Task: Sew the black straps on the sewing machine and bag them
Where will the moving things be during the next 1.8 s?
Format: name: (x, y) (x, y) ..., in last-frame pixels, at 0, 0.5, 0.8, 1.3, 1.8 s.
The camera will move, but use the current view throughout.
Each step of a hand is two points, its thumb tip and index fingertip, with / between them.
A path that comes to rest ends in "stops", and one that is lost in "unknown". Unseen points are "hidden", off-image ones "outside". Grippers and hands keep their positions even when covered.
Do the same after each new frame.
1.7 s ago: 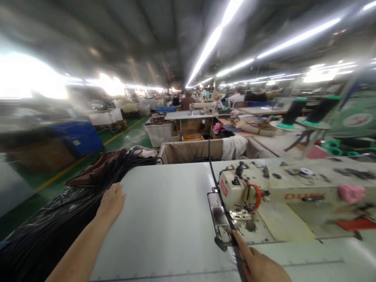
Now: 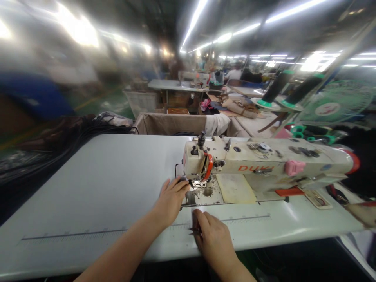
long black strap: (190, 183) (181, 156) (177, 141) (173, 142) (169, 144)

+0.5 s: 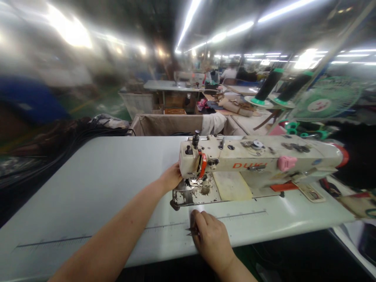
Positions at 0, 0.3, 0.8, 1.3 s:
long black strap: (178, 156) (173, 142) (169, 142) (166, 144)

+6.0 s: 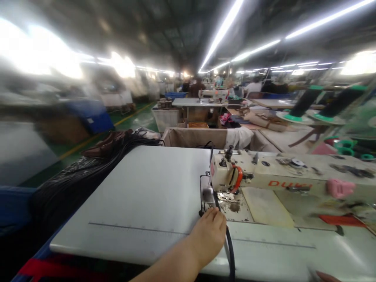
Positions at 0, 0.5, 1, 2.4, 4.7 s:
long black strap: (216, 201) (215, 192) (216, 200) (211, 159) hidden
long black strap: hidden hidden hidden (246, 249) (223, 221)
small thread snips: hidden hidden hidden (264, 274) (239, 241)
left hand: (222, 224)/(225, 215) (222, 224)/(225, 215) (219, 224)/(225, 217) (214, 210)/(220, 205) unknown

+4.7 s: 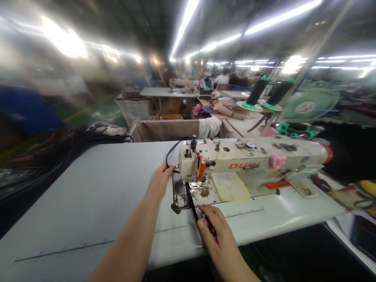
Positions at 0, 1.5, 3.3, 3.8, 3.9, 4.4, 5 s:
long black strap: (193, 208) (189, 191) (187, 182) (188, 189) (188, 189) (188, 189) (187, 186)
small thread snips: (207, 222) (188, 218) (193, 219) (191, 224) (191, 223) (203, 220) (209, 216)
right hand: (201, 219)/(197, 208) (191, 210)/(185, 198) (200, 214)/(191, 198) (199, 217)/(191, 198) (199, 217)/(190, 199) (199, 216)/(198, 202) (212, 214)/(206, 203)

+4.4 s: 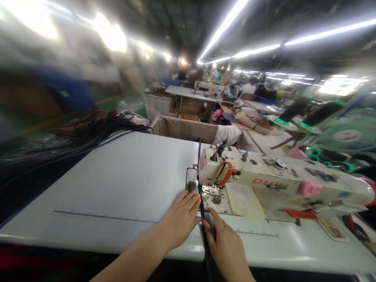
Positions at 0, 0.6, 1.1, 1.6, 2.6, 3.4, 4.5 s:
long black strap: (200, 192) (200, 189) (200, 161) (203, 144) (198, 187) (193, 147) (181, 153)
left hand: (202, 217)/(203, 200) (207, 237)/(203, 198) (201, 218)/(204, 204) (199, 210)/(201, 198) (194, 192)/(199, 189) (196, 181)/(199, 177) (194, 199)/(194, 195)
right hand: (208, 222)/(209, 208) (221, 224)/(216, 211) (221, 226)/(215, 212) (222, 228)/(215, 213) (221, 226)/(215, 213) (221, 227)/(215, 214) (221, 230)/(215, 215)

